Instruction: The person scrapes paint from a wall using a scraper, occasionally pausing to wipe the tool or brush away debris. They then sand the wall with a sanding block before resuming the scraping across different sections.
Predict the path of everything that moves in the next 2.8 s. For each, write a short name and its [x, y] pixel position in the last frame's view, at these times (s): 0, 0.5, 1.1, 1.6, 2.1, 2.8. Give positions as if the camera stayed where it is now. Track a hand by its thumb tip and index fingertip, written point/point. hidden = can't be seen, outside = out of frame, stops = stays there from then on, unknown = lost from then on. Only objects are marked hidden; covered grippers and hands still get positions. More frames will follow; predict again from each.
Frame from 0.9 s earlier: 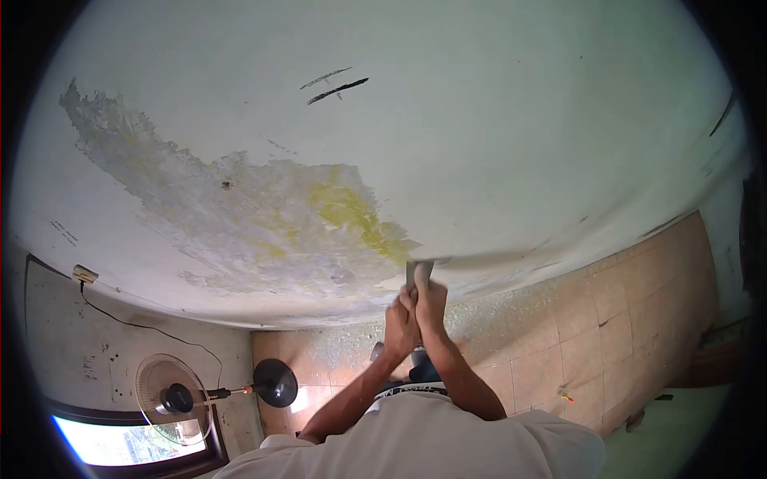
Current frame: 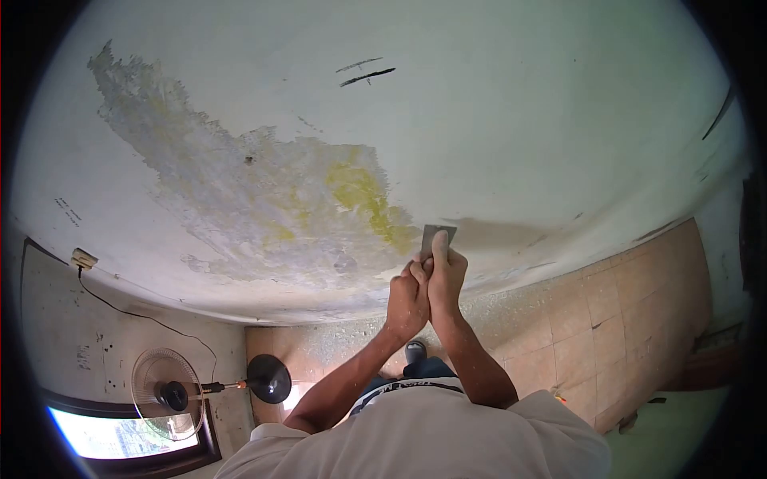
metal paint scraper: [435, 244] [422, 255] [419, 270] [408, 307] [299, 428] [273, 439]
left hand: [427, 269]/[428, 266] [418, 281]/[423, 279] [416, 289]/[420, 285] [409, 318]/[406, 321] [302, 429]/[304, 432] [278, 442]/[281, 441]
right hand: [443, 230]/[424, 262] [430, 243]/[413, 271] [424, 258]/[414, 286] [418, 311]/[420, 310] [373, 352]/[376, 340] [339, 404]/[332, 401]

